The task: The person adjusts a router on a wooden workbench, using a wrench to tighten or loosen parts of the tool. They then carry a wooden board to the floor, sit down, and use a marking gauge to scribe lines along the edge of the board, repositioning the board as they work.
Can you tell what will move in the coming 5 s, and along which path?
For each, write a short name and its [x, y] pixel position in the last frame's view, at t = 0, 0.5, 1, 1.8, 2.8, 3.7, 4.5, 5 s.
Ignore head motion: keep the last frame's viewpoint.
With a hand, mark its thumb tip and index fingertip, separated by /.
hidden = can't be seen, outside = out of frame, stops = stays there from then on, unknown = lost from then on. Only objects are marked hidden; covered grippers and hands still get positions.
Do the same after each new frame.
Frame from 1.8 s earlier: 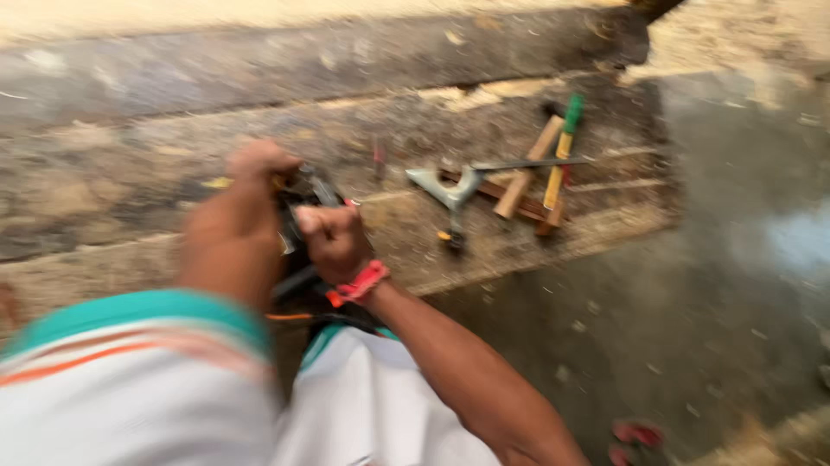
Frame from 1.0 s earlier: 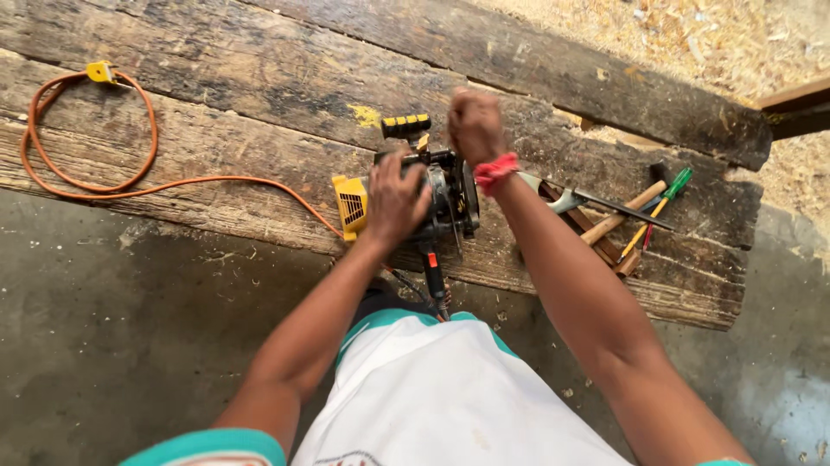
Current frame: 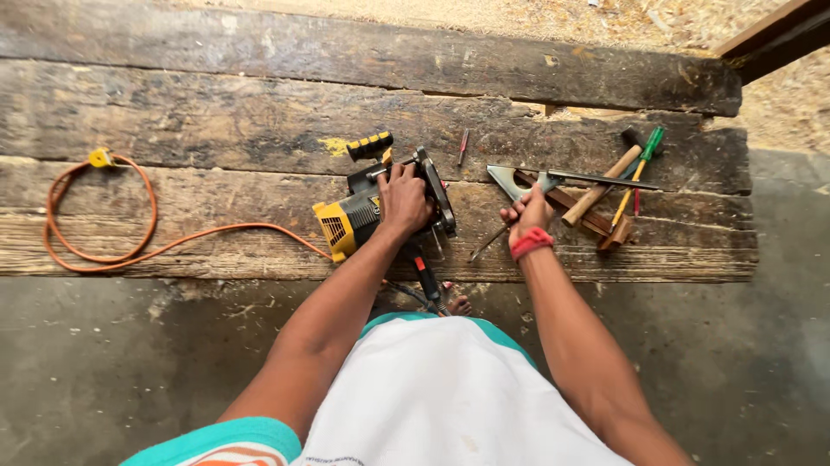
yellow and black electric router: [381, 214] [381, 208] [381, 207] [383, 200] [376, 201] [385, 192] stops
steel open-ended wrench: [490, 241] [466, 226] [464, 230] [486, 202] [400, 162] hidden [444, 190] [422, 136]
left hand: [426, 202]/[421, 193] [427, 185]/[425, 183] [426, 189]/[423, 185] [423, 184]/[416, 163] [409, 205]/[395, 165] [408, 150]/[400, 112] stops
right hand: [540, 175]/[526, 194] [469, 160]/[475, 163] [460, 166]/[466, 186] [488, 164]/[492, 163] [397, 122]/[392, 96] [409, 112]/[412, 108] [454, 227]/[451, 220] [410, 97]/[405, 100]

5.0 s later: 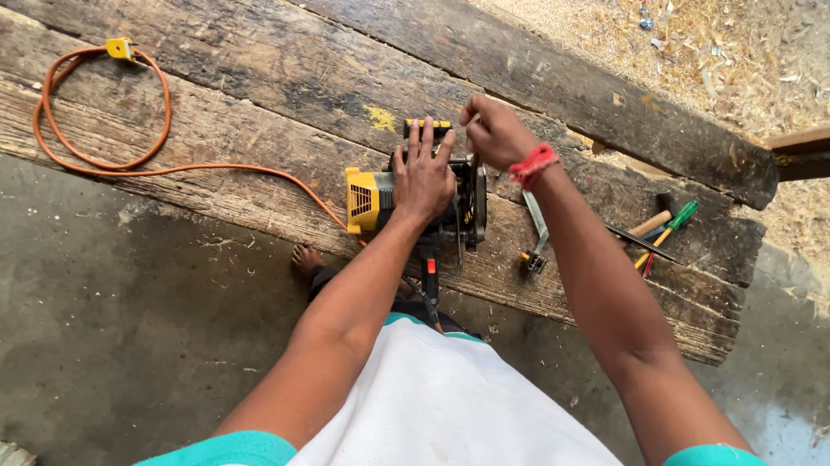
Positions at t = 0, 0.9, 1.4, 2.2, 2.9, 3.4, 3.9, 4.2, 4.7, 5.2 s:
steel open-ended wrench: [473, 171] [483, 240] [487, 244] [493, 251] [521, 225] [495, 238] [474, 250] [520, 274] [497, 219] [494, 227]
left hand: [445, 170]/[451, 131] [444, 166]/[451, 128] [445, 167]/[453, 127] [455, 171]/[462, 150] [458, 201]/[460, 193] [461, 213]/[468, 186] [460, 213]/[464, 186] [466, 203]/[459, 189] [458, 191]/[456, 186] [457, 192]/[453, 183]
right hand: [472, 122]/[465, 123] [488, 271]/[486, 273] [472, 128]/[473, 128] [506, 284]/[504, 289] [550, 211]/[542, 215] [464, 127]/[460, 141] [467, 284]/[466, 283] [540, 312]/[534, 307] [499, 252]/[492, 240] [479, 183]/[472, 199]

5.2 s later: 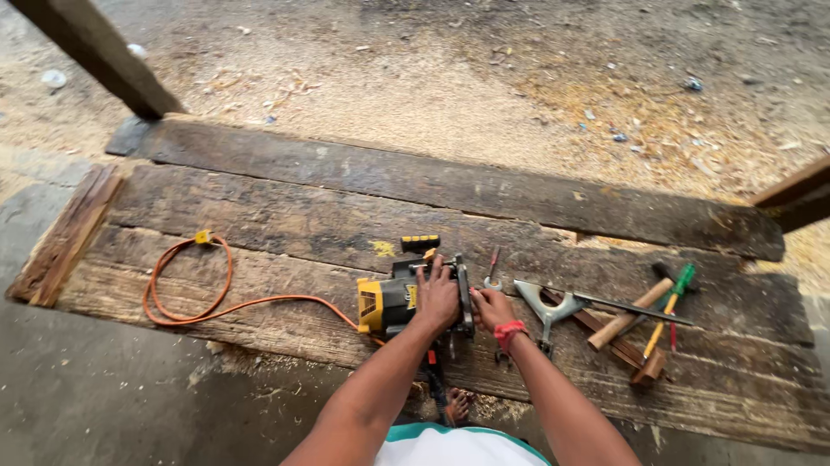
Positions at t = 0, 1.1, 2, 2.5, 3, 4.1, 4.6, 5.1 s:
long reddish router bit: [494, 263] [494, 263] [494, 263] [494, 263] hidden [489, 299] [490, 293] [487, 290]
small red-tipped router bit: [473, 293] [474, 292] [506, 295] [523, 319] hidden [526, 311] stops
right hand: [469, 284]/[468, 299] [467, 291]/[464, 284] [502, 282]/[501, 277] [516, 315]/[525, 313] [481, 253]/[498, 245] [488, 294]/[492, 294] [483, 291]/[487, 290] [472, 292]/[476, 291]

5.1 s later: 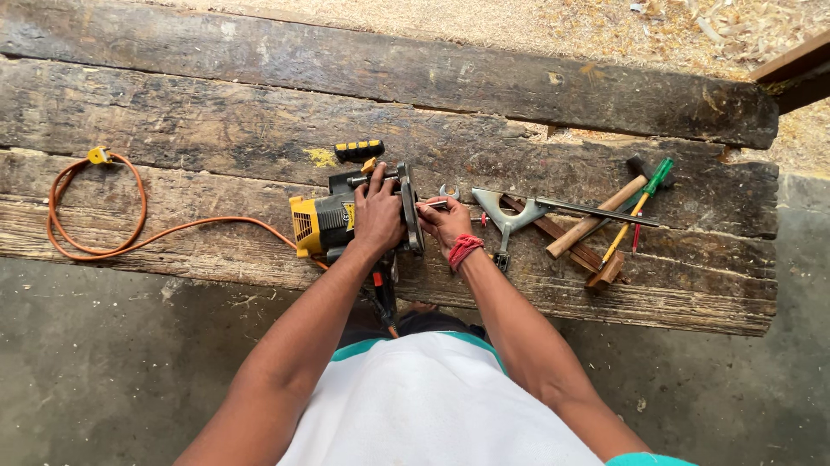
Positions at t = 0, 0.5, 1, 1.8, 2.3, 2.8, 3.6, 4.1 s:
steel open-ended wrench: [451, 205] [451, 205] [448, 235] [342, 273] [299, 227] [286, 229] [261, 233] [280, 206]
left hand: [399, 215]/[399, 201] [398, 218]/[397, 202] [396, 213]/[399, 200] [407, 236]/[395, 225] [400, 141]/[381, 133] [397, 227]/[373, 189] [407, 250]/[373, 185] [409, 255]/[378, 184]
right hand: [421, 203]/[426, 201] [422, 202]/[423, 198] [447, 262]/[464, 249] [446, 282]/[447, 266] [399, 243]/[407, 242] [404, 162]/[407, 153] [390, 227]/[396, 224] [395, 161]/[404, 160]

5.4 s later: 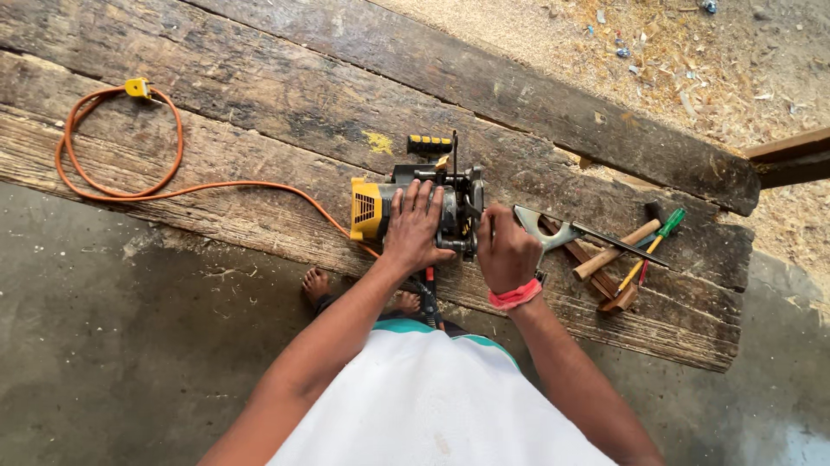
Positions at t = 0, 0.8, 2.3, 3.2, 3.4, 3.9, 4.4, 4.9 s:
steel open-ended wrench: [476, 214] [470, 170] [474, 202] [482, 190] hidden hidden hidden [476, 185]
left hand: [451, 258]/[437, 187] [452, 256]/[439, 187] [443, 268]/[442, 190] [421, 246]/[398, 231] [403, 289]/[401, 283] [461, 274]/[438, 276] [447, 280]/[434, 282] [449, 275]/[431, 278]
right hand: [484, 213]/[490, 212] [478, 126]/[485, 123] [473, 216]/[479, 217] [497, 149]/[499, 161] [482, 191]/[484, 193] [484, 202]/[487, 197] [485, 166]/[468, 187] [486, 68]/[474, 106]

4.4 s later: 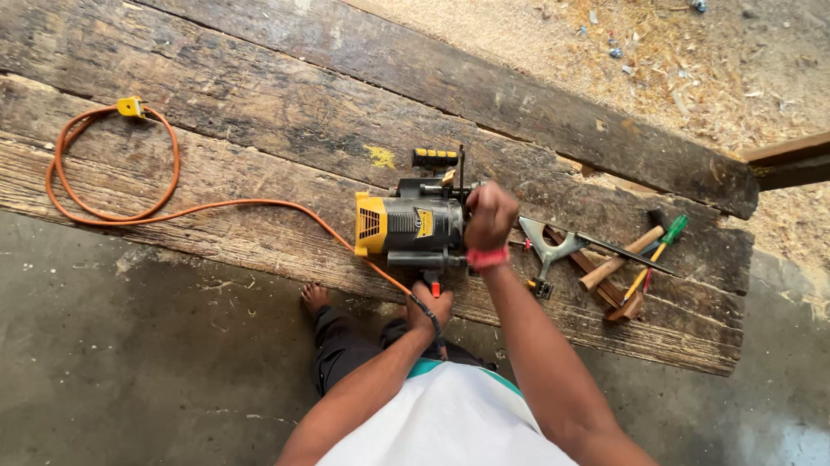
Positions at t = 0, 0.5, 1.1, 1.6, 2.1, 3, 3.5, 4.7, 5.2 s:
yellow and black electric router: [419, 225] [420, 222] [419, 220] [418, 220] [419, 217] [416, 210] [416, 213] [420, 209] [417, 198]
steel open-ended wrench: hidden [479, 200] [484, 232] [483, 206] [482, 182] [477, 185] hidden hidden hidden
right hand: [488, 182]/[472, 203] [487, 82]/[476, 120] [510, 217]/[493, 235] [504, 134]/[487, 165] [495, 83]/[496, 122] [508, 165]/[489, 200] [493, 97]/[474, 125] [508, 150]/[480, 173] [486, 95]/[469, 128]

